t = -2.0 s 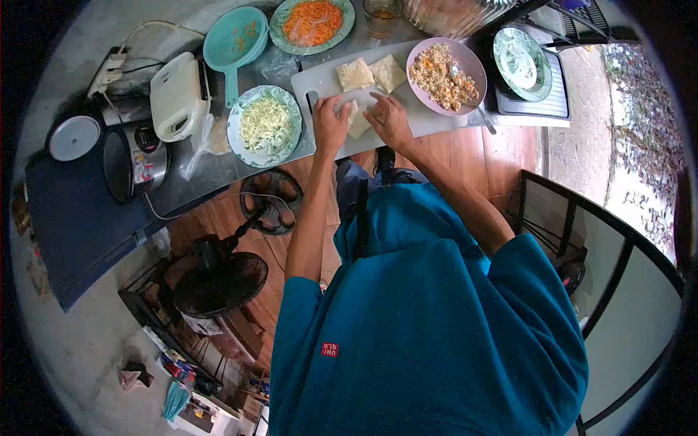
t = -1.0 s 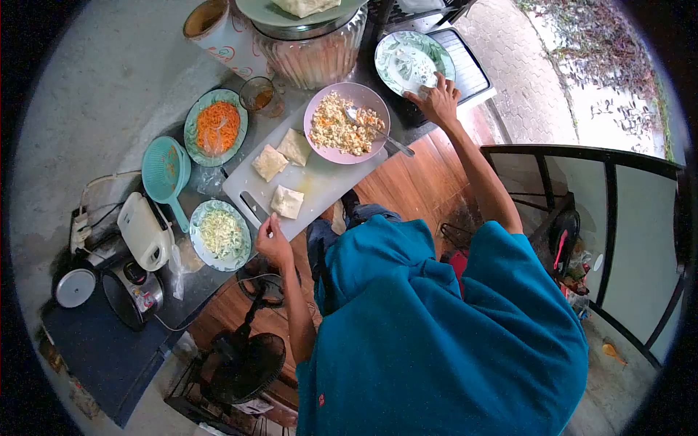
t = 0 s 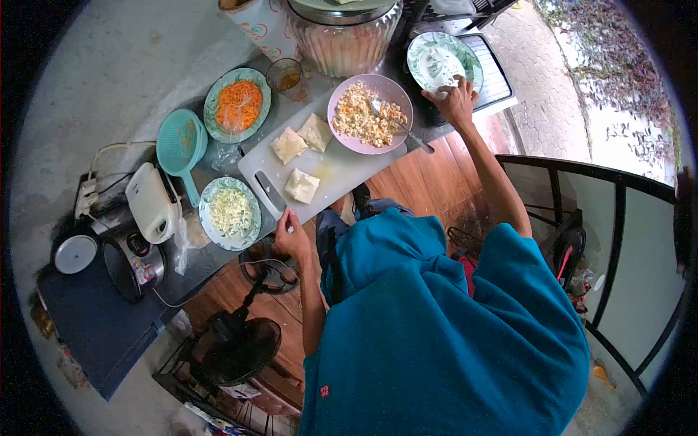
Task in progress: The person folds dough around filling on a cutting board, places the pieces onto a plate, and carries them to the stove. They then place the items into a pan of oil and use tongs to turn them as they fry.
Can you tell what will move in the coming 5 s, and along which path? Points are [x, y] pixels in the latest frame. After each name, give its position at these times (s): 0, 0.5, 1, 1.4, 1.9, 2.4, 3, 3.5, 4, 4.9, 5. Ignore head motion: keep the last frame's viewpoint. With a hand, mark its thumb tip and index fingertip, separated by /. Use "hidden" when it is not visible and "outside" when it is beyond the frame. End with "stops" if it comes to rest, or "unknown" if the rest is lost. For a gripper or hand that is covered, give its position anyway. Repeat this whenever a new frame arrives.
left hand: [292, 213]/[287, 209] [290, 216]/[287, 214] [281, 221]/[279, 222] [274, 212]/[271, 207] [280, 201]/[279, 192] [284, 201]/[282, 194] [286, 204]/[283, 196] [282, 200]/[281, 192] [287, 202]/[283, 193] [290, 206]/[282, 196] [283, 207]/[278, 197]
right hand: [424, 95]/[444, 90] [425, 98]/[441, 89] [426, 103]/[440, 87] [383, 146]/[373, 128] [319, 221]/[303, 205] [317, 218]/[292, 206] [318, 218]/[298, 207] [315, 230]/[306, 221] [312, 233]/[304, 219] [300, 207]/[296, 195] [294, 203]/[293, 187]

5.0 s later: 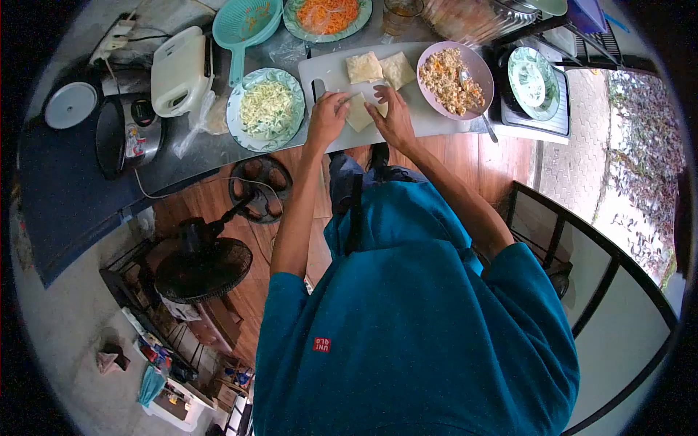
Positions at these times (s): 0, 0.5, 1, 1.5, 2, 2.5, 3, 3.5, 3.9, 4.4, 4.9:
left hand: [350, 107]/[348, 96] [355, 112]/[348, 95] [346, 133]/[345, 132] [353, 128]/[350, 128] [364, 126]/[361, 127] [360, 138]/[356, 139] [354, 125]/[350, 125] [351, 124]/[339, 113] [361, 112]/[345, 91] [362, 104]/[354, 84] [365, 102]/[359, 86]
right hand: [369, 106]/[376, 91] [363, 106]/[371, 83] [421, 142]/[422, 126] [481, 140]/[490, 126] [434, 147]/[436, 123] [387, 136]/[377, 110] [377, 135]/[376, 111] [408, 142]/[408, 125] [408, 133]/[412, 115] [387, 129]/[391, 109] [382, 122]/[392, 104]

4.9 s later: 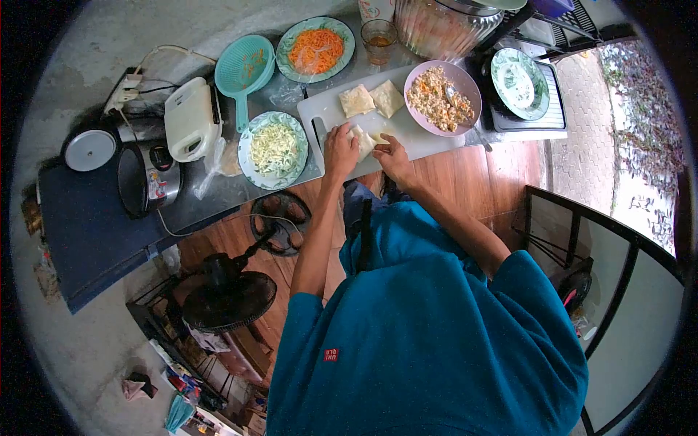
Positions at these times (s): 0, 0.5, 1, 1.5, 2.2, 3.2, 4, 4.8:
left hand: [356, 137]/[348, 123] [349, 137]/[344, 134] [413, 175]/[411, 174] [465, 371]/[479, 363] [441, 430]/[442, 428] outside outside outside
right hand: [374, 153]/[382, 135] [388, 154]/[390, 144] [446, 189]/[447, 187] [447, 375]/[450, 372] [424, 429]/[425, 427] outside outside outside

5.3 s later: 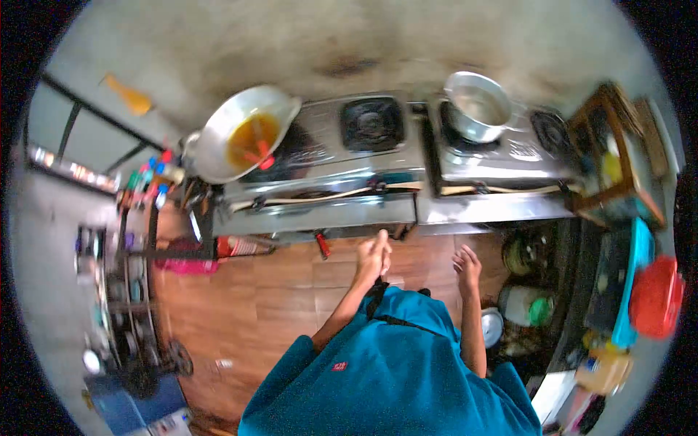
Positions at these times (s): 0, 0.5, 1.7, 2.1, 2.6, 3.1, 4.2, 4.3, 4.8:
gray cloth: [577, 342] [577, 342] [577, 342] [577, 342] [577, 342] [577, 348] outside outside outside
left hand: [385, 236]/[391, 248] [333, 217]/[337, 233] [542, 389]/[544, 385] [582, 356]/[586, 351] [518, 258]/[512, 254] [514, 269]/[512, 269] outside outside outside
right hand: [461, 250]/[461, 243] [427, 238]/[428, 232] [521, 424]/[523, 421] outside/[494, 435] [547, 380]/[547, 378] [579, 344]/[581, 349] outside outside outside

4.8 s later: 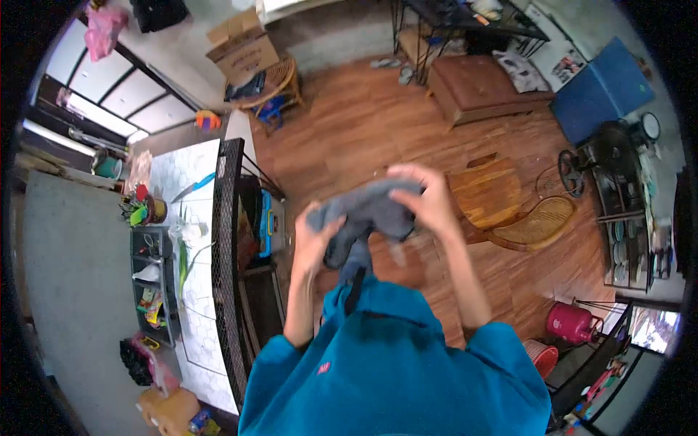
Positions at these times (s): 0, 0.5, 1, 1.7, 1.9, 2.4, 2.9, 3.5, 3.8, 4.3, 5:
gray cloth: [365, 215] [416, 27] outside outside outside [512, 44] [546, 170] [577, 327] [584, 349] [621, 311] [637, 307]
left hand: [345, 217]/[335, 212] [401, 14]/[403, 20] outside outside outside [516, 26]/[520, 36] [563, 154]/[563, 166] [602, 325]/[595, 329] [594, 343]/[589, 342] [630, 312]/[628, 309] [645, 310]/[643, 306]
right hand: [396, 193]/[395, 172] [435, 10]/[441, 6] outside outside outside [516, 29]/[518, 38] [559, 161]/[556, 169] [583, 338]/[580, 340] [594, 365]/[592, 364] [626, 336]/[625, 333] [630, 328]/[631, 329]

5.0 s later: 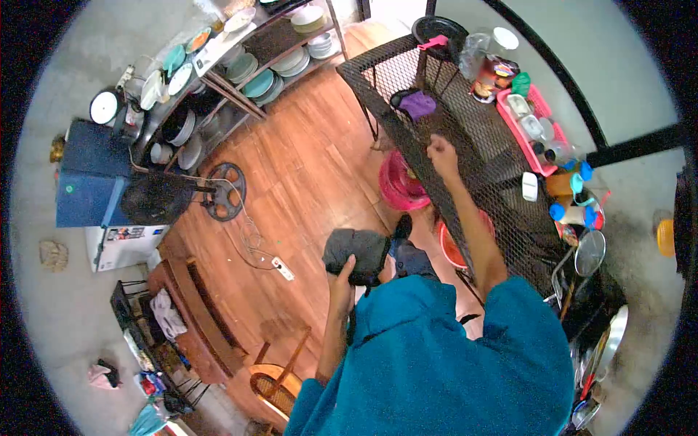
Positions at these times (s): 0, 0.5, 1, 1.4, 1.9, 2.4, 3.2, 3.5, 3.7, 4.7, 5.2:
gray cloth: [356, 255] [368, 165] [350, 109] [333, 100] [343, 98] [420, 112] outside outside [533, 435] [593, 422] [597, 420]
purple cloth: [414, 105] [414, 107] [429, 145] [457, 162] [449, 151] [461, 198] outside outside outside outside [589, 414]
left hand: [353, 256]/[347, 243] [365, 162]/[358, 160] [346, 106]/[348, 104] [329, 96]/[333, 97] [340, 92]/[343, 93] [414, 110]/[422, 110] outside/[476, 434] outside outside/[535, 431] [594, 424]/[597, 419] [597, 423]/[596, 418]
right hand: [430, 147]/[433, 136] [432, 115]/[430, 107] [445, 141]/[458, 151] [468, 147]/[484, 153] [448, 131]/[463, 144] [473, 180]/[498, 190] outside outside outside outside [588, 431]/[589, 427]

